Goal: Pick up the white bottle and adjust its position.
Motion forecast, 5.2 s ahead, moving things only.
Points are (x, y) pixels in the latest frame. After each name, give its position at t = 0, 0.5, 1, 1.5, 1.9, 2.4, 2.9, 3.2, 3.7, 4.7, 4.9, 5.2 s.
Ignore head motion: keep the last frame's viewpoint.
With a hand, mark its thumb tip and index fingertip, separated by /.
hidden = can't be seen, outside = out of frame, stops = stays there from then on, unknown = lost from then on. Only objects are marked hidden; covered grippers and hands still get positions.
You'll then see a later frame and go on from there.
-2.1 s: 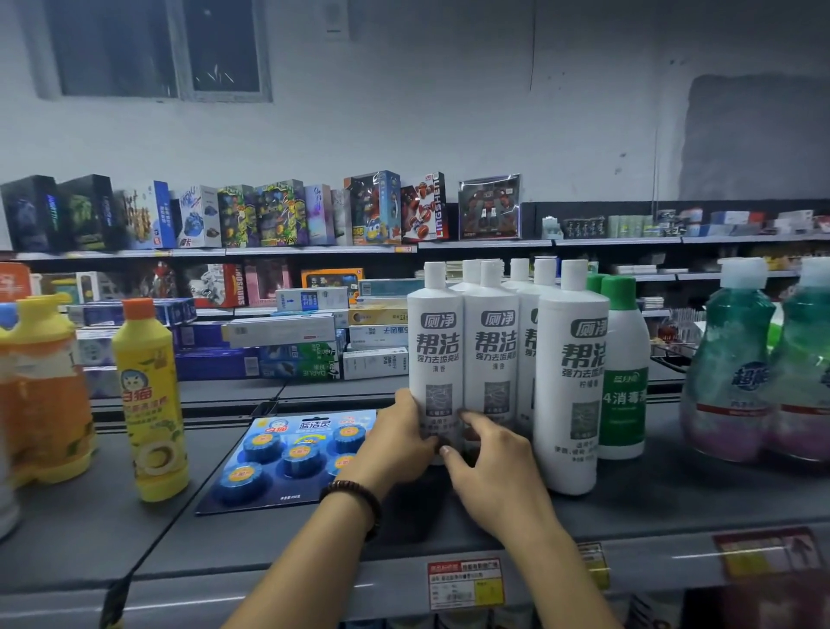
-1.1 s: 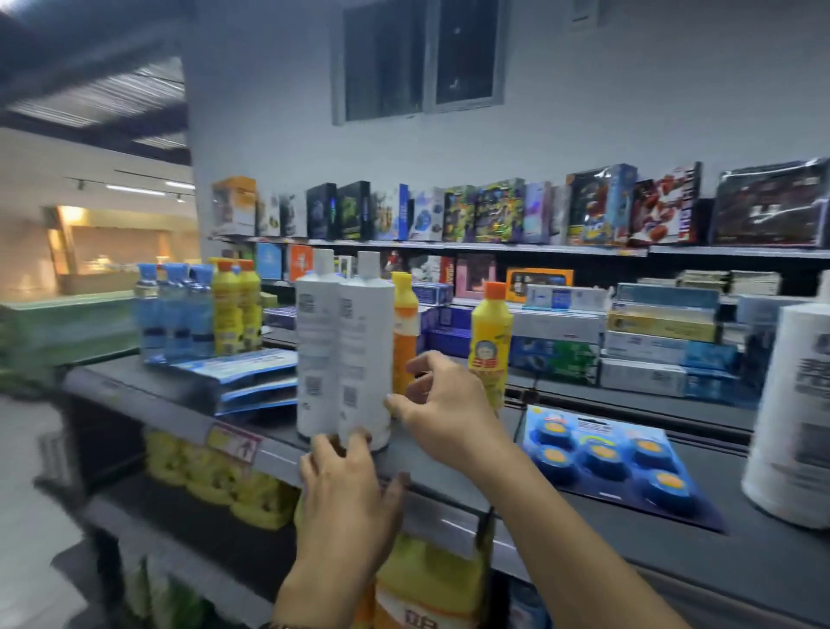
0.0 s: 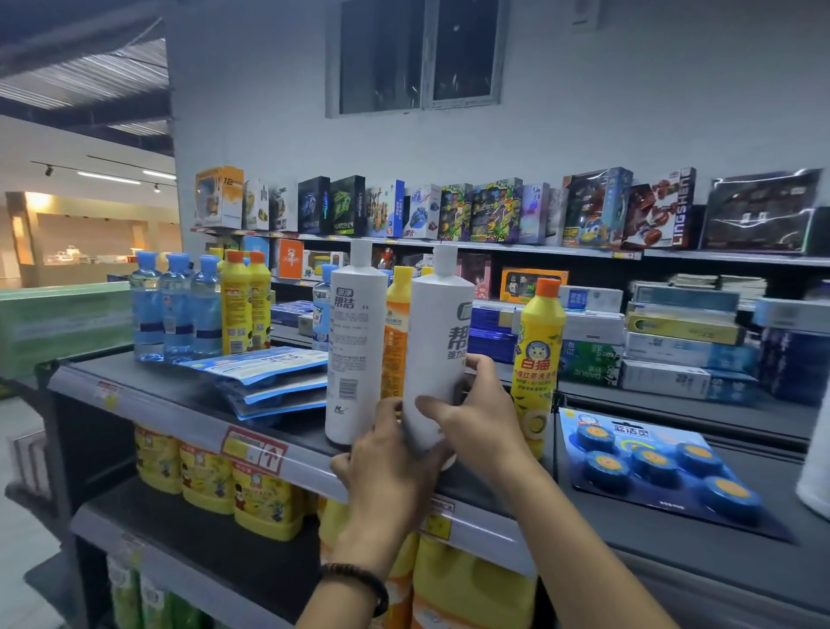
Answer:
white cleaner bottle: (437, 353) (452, 354) (660, 339) outside outside outside outside outside stops
left hand: (449, 425)/(409, 403) (470, 437)/(433, 394) (700, 455)/(640, 401) outside outside outside outside outside (471, 452)/(443, 433) (370, 407)/(342, 367) (364, 410)/(353, 369) (371, 430)/(356, 381)
right hand: (416, 401)/(448, 363) (414, 403)/(457, 365) (619, 395)/(674, 356) outside outside outside outside outside (481, 419)/(498, 405) (316, 376)/(373, 350) (355, 379)/(380, 341) (334, 386)/(362, 352)

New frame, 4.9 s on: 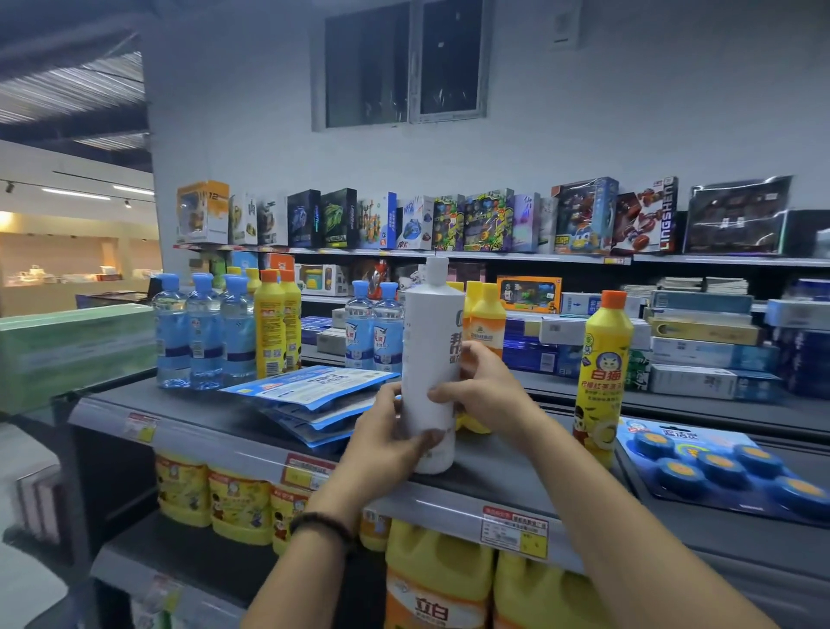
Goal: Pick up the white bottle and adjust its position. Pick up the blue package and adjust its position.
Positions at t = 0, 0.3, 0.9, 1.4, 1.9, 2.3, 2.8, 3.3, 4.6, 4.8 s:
white cleaner bottle: (432, 367) (435, 366) (529, 346) (825, 366) outside outside outside outside stops
left hand: (441, 431)/(422, 389) (454, 452)/(430, 401) (555, 435)/(529, 379) outside/(807, 408) outside outside outside (764, 479)/(736, 465) (308, 456)/(292, 411) (309, 449)/(288, 411)
right hand: (428, 399)/(444, 359) (411, 408)/(431, 371) (514, 396)/(542, 351) (810, 415)/outside outside outside outside (788, 470)/(814, 461) (307, 398)/(300, 382) (325, 399)/(307, 385)

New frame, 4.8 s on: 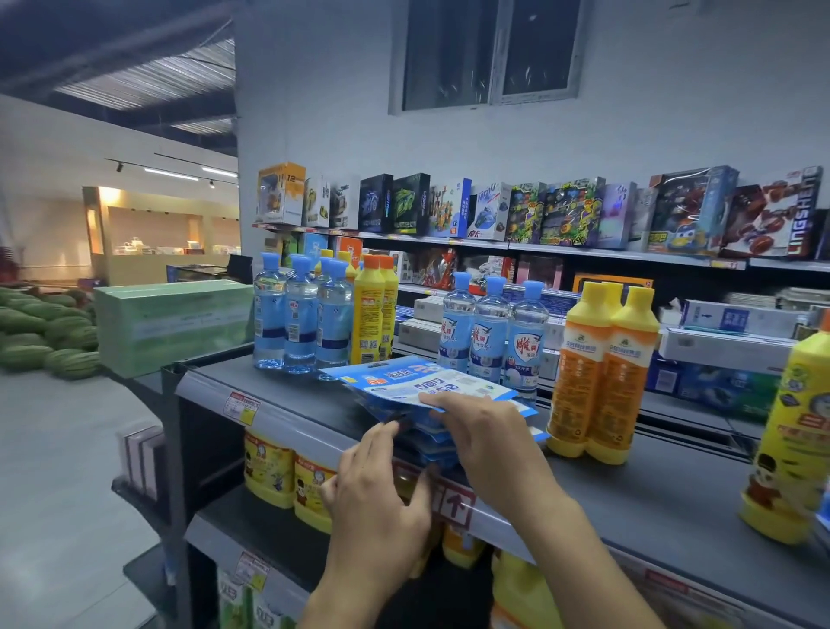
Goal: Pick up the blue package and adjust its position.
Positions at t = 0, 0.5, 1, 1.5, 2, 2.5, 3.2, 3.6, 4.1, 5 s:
blue blister pack of toilet tablets: (421, 384) (464, 327) (556, 323) (743, 360) outside outside outside outside stops
blue blister pack of toilet tablets: (412, 418) (412, 418) (412, 418) (412, 418) (412, 418) (412, 418) (412, 418) (412, 418) (412, 418) (434, 387)
left hand: (427, 462)/(404, 416) (480, 434)/(441, 386) (550, 439)/(505, 384) (758, 491)/(700, 412) outside outside outside (741, 516)/(733, 499) (435, 491)/(396, 434) (426, 474)/(414, 431)
right hand: (446, 407)/(426, 388) (586, 345)/(551, 347) (724, 382)/(710, 352) outside outside outside outside outside (444, 439)/(454, 403) (451, 407)/(437, 397)

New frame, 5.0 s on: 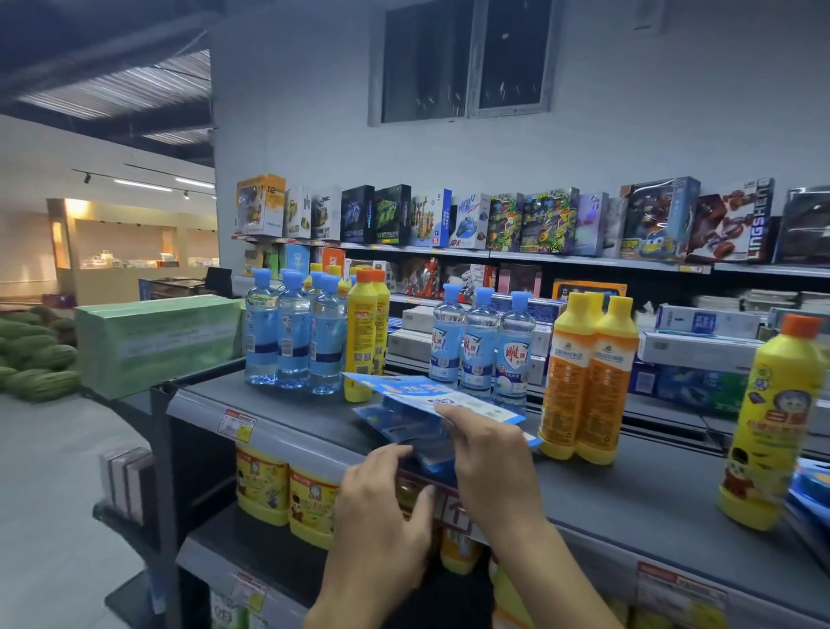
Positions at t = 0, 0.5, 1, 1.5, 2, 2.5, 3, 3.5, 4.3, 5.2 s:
blue blister pack of toilet tablets: (428, 397) (463, 341) (511, 355) (681, 348) outside outside outside outside outside outside
blue blister pack of toilet tablets: (423, 434) (423, 434) (423, 434) (423, 434) (423, 434) (423, 434) (423, 434) (423, 434) (423, 434) (423, 405)
left hand: (430, 483)/(415, 442) (458, 435)/(439, 403) (483, 430)/(457, 382) (663, 443)/(644, 395) outside outside outside outside (447, 511)/(426, 513) (423, 481)/(385, 432)
right hand: (451, 416)/(436, 408) (578, 362)/(558, 350) (626, 388)/(644, 340) (784, 451)/outside outside outside outside outside (463, 484)/(467, 441) (451, 422)/(445, 400)

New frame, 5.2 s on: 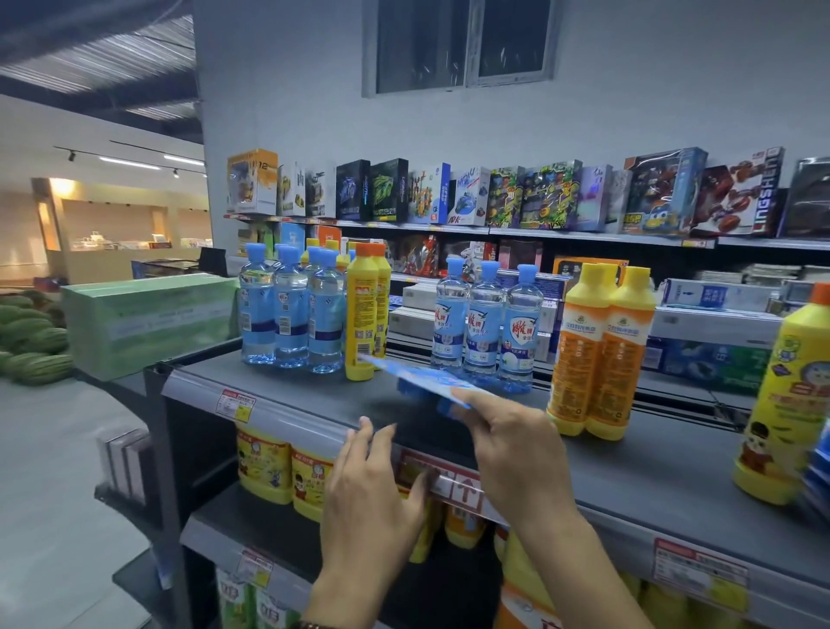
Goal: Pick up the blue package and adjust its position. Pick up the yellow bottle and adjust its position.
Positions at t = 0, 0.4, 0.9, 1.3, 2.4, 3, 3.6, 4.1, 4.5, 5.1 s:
blue blister pack of toilet tablets: (428, 383) (493, 328) (532, 340) (621, 325) outside outside outside outside stops
left hand: (432, 460)/(391, 410) (485, 422)/(458, 389) (525, 433)/(498, 385) (638, 439)/(596, 381) outside outside outside (720, 453)/(700, 449) (487, 395)/(470, 399) (352, 372)/(346, 370)
right hand: (461, 399)/(454, 376) (589, 351)/(566, 336) (673, 371)/(657, 343) (761, 436)/(828, 359) outside outside outside outside (561, 413)/(570, 409) (343, 319)/(374, 308)

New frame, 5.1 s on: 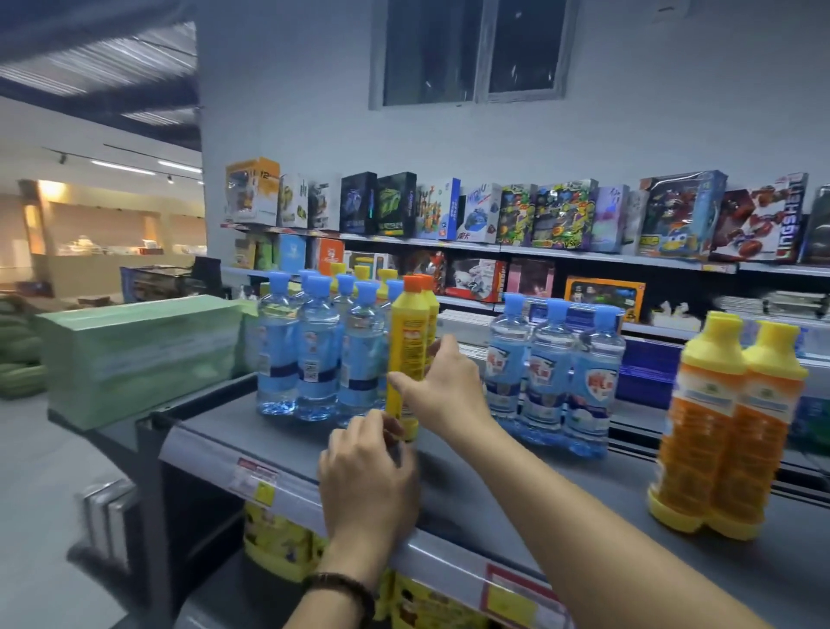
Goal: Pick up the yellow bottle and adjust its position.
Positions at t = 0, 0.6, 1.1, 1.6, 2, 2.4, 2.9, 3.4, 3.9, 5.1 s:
yellow bottle with orange cap: (409, 357) (423, 367) (429, 375) (432, 379) (464, 391) (559, 404) outside outside outside outside
left hand: (403, 441)/(397, 440) (427, 429)/(398, 418) (441, 428)/(416, 403) (438, 443)/(416, 416) (478, 456)/(456, 430) (559, 484)/(551, 447) (813, 558)/(798, 514) outside outside (556, 484)/(539, 492)
right hand: (390, 372)/(426, 357) (402, 386)/(430, 375) (421, 406)/(429, 386) (402, 423)/(440, 399) (455, 382)/(475, 365) (550, 384)/(573, 364) outside outside outside (638, 468)/(648, 468)

